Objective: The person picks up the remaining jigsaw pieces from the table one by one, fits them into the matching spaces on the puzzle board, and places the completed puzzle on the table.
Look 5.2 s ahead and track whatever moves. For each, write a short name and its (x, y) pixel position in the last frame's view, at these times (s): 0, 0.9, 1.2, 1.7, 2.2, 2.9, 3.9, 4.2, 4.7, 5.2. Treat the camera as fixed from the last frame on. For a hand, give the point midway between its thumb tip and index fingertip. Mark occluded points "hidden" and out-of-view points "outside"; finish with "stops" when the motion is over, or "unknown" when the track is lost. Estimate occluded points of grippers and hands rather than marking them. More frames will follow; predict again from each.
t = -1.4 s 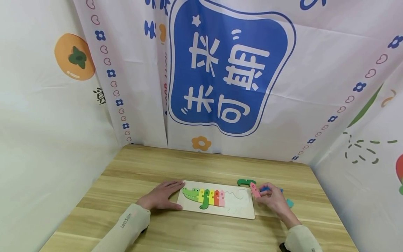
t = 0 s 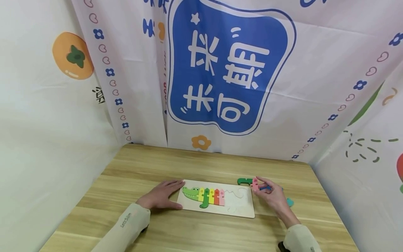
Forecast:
bright pink puzzle piece: (256, 185) (253, 184) (254, 184) (253, 184) (240, 192) (228, 196) (226, 198) stops
right hand: (249, 184) (247, 182) (248, 182) (247, 183) (233, 190) (222, 195) (220, 197) stops

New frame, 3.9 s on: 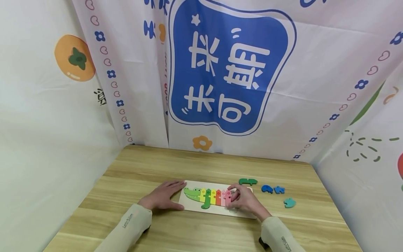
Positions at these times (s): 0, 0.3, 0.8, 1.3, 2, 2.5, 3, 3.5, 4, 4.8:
dark green crocodile leg puzzle piece: (248, 181) (248, 181) (248, 181) (248, 181) (248, 181) (248, 182) (248, 181) (248, 182) (251, 173) (252, 172)
right hand: (221, 198) (221, 198) (221, 198) (221, 199) (221, 199) (237, 181) (241, 180) (242, 183) (246, 171) (248, 169)

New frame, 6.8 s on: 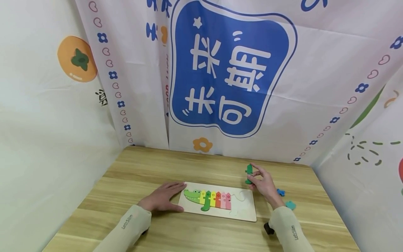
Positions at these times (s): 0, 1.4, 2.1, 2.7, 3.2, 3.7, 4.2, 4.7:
dark green crocodile leg puzzle piece: (249, 174) (245, 174) (242, 182) (237, 200) (234, 202) stops
right hand: (244, 169) (240, 170) (236, 178) (230, 195) (228, 197) (228, 199) stops

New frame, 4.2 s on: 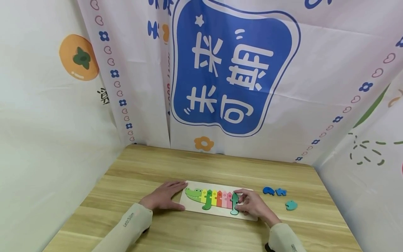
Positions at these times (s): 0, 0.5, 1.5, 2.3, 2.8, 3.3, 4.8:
light blue puzzle piece: (281, 192) (281, 192) (281, 192) (281, 192) (281, 191) (280, 192) (267, 182)
right hand: (228, 199) (228, 200) (231, 196) (246, 199) (271, 188) (269, 192) (263, 181)

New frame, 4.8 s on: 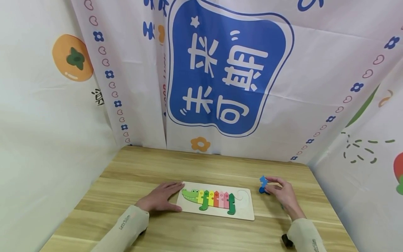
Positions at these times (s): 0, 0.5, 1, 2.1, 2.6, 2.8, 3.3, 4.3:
right hand: (260, 181) (255, 179) (256, 177) (255, 177) (255, 176) (255, 177) (251, 178) (249, 181)

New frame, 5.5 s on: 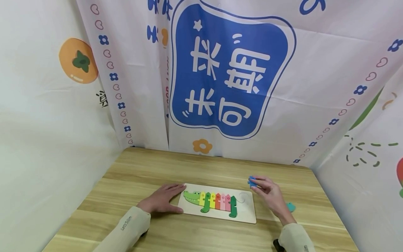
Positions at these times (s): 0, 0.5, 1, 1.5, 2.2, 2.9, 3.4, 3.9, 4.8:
light blue puzzle piece: (252, 181) (253, 184) (249, 188) (242, 201) (239, 204) stops
right hand: (246, 182) (247, 184) (243, 189) (236, 202) (234, 205) (234, 207) (234, 208) (238, 203) (242, 204)

